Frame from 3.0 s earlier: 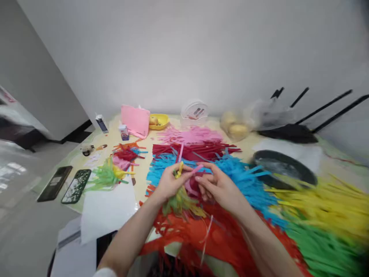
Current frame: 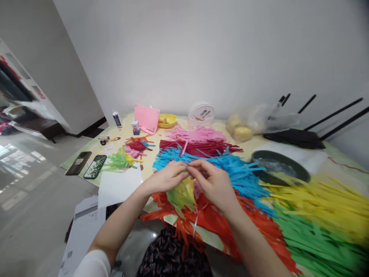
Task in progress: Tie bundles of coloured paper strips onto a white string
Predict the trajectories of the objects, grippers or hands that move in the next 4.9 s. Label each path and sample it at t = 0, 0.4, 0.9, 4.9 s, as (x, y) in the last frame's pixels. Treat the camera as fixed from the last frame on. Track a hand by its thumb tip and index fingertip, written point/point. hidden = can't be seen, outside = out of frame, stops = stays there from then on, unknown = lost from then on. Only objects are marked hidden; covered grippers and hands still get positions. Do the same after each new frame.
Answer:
white string: (198, 215) (195, 223) (195, 222) hidden
bunch of coloured paper tassels: (184, 193) (185, 195) (185, 200) (184, 220)
bunch of coloured paper tassels: (129, 154) (129, 154) (129, 154) (136, 146)
left hand: (190, 174)/(193, 177) (180, 169)/(182, 163) (184, 172)/(185, 165) (148, 151)/(151, 147)
right hand: (189, 168)/(188, 169) (193, 169)/(194, 169) (192, 174)/(193, 178) unknown

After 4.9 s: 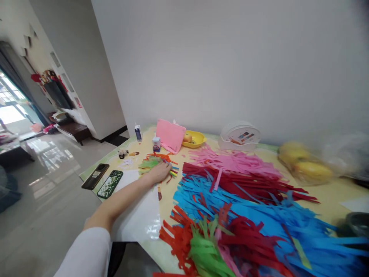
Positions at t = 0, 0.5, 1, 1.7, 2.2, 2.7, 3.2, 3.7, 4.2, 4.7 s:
bunch of coloured paper tassels: (156, 164) (157, 163) (181, 192) hidden outside outside outside hidden outside outside
left hand: (169, 172)/(173, 168) (173, 165)/(173, 163) (184, 166)/(185, 160) (230, 224)/(229, 215) (231, 214)/(227, 200) (225, 209)/(216, 199) (231, 216)/(225, 208) (246, 237)/(234, 229) (198, 204)/(185, 200) (198, 207)/(195, 201)

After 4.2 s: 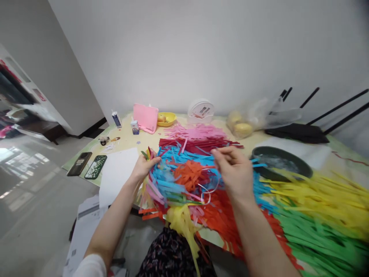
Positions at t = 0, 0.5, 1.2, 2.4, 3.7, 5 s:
white string: (206, 190) (204, 196) (192, 202) (199, 199) (179, 151) (201, 153)
bunch of coloured paper tassels: (164, 181) (165, 183) (164, 184) (166, 189) (162, 182) (152, 180)
left hand: (162, 157)/(155, 159) (163, 159)/(163, 158) (170, 161)/(170, 158) (182, 170)/(181, 171) (161, 158)/(163, 154) (157, 160)/(158, 159)
right hand: (212, 151)/(216, 155) (185, 155)/(188, 157) (180, 165)/(182, 169) (181, 163)/(181, 161) (178, 155)/(173, 151) (236, 140)/(245, 140)

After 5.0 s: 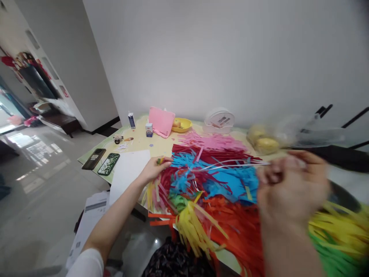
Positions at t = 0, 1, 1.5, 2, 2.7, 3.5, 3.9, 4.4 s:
white string: (228, 164) (193, 173) (191, 174) (193, 171) (205, 182) (188, 177) (199, 201) (198, 172)
bunch of coloured paper tassels: (167, 185) (173, 198) (174, 195) (174, 199) (168, 193) (173, 198) (175, 201) (168, 192)
left hand: (174, 164)/(174, 163) (187, 173)/(183, 174) (182, 169)/(179, 164) (189, 176)/(187, 175) (177, 166)/(181, 169) (177, 167)/(177, 162) (187, 177)/(186, 177) (172, 160)/(177, 159)
right hand: (275, 155)/(287, 157) (190, 163)/(192, 167) (189, 172)/(191, 178) (191, 171)/(189, 166) (211, 164)/(207, 161) (185, 171)/(187, 176) (186, 169)/(186, 168) (207, 164)/(206, 167)

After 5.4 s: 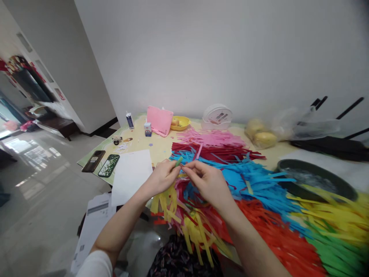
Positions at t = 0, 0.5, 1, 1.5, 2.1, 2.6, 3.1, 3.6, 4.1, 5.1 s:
white string: (188, 171) (214, 156) (232, 181) (220, 162) (187, 168) (192, 168) (227, 163) (255, 150) (277, 192) (220, 190)
bunch of coloured paper tassels: (196, 230) (196, 230) (196, 230) (200, 242) (196, 229) (198, 212) (191, 215) (192, 219) (182, 210) (170, 201)
bunch of coloured paper tassels: (172, 199) (173, 198) (180, 201) (180, 211) (171, 205) (173, 205) (167, 199) (178, 212) (168, 197) (159, 191)
left hand: (180, 168)/(179, 177) (182, 173)/(179, 175) (188, 175)/(194, 170) (195, 187)/(196, 181) (193, 185)/(191, 173) (193, 174)/(192, 168) (184, 175)/(180, 171) (221, 188)/(221, 187) (186, 165)/(183, 174) unknown
right hand: (183, 168)/(182, 172) (252, 130)/(257, 132) (329, 113)/(338, 114) (292, 93)/(307, 93) (194, 179)/(199, 181) (209, 176)/(209, 174) (255, 145)/(242, 143) outside/(351, 27) outside unknown

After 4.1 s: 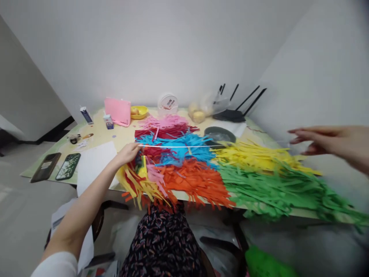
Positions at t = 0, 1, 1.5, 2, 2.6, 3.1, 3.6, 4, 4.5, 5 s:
white string: (196, 146) (168, 156) (155, 161) (143, 162) (147, 165) (144, 140) (144, 156) (142, 165) (151, 165) (158, 169)
bunch of coloured paper tassels: (147, 183) (136, 180) (131, 178) (133, 181) (133, 182) (146, 169) (154, 187) (146, 203) (175, 208) (162, 206)
bunch of coloured paper tassels: (132, 175) (124, 172) (119, 171) (117, 176) (116, 179) (117, 175) (116, 190) (114, 208) (133, 236) (131, 218)

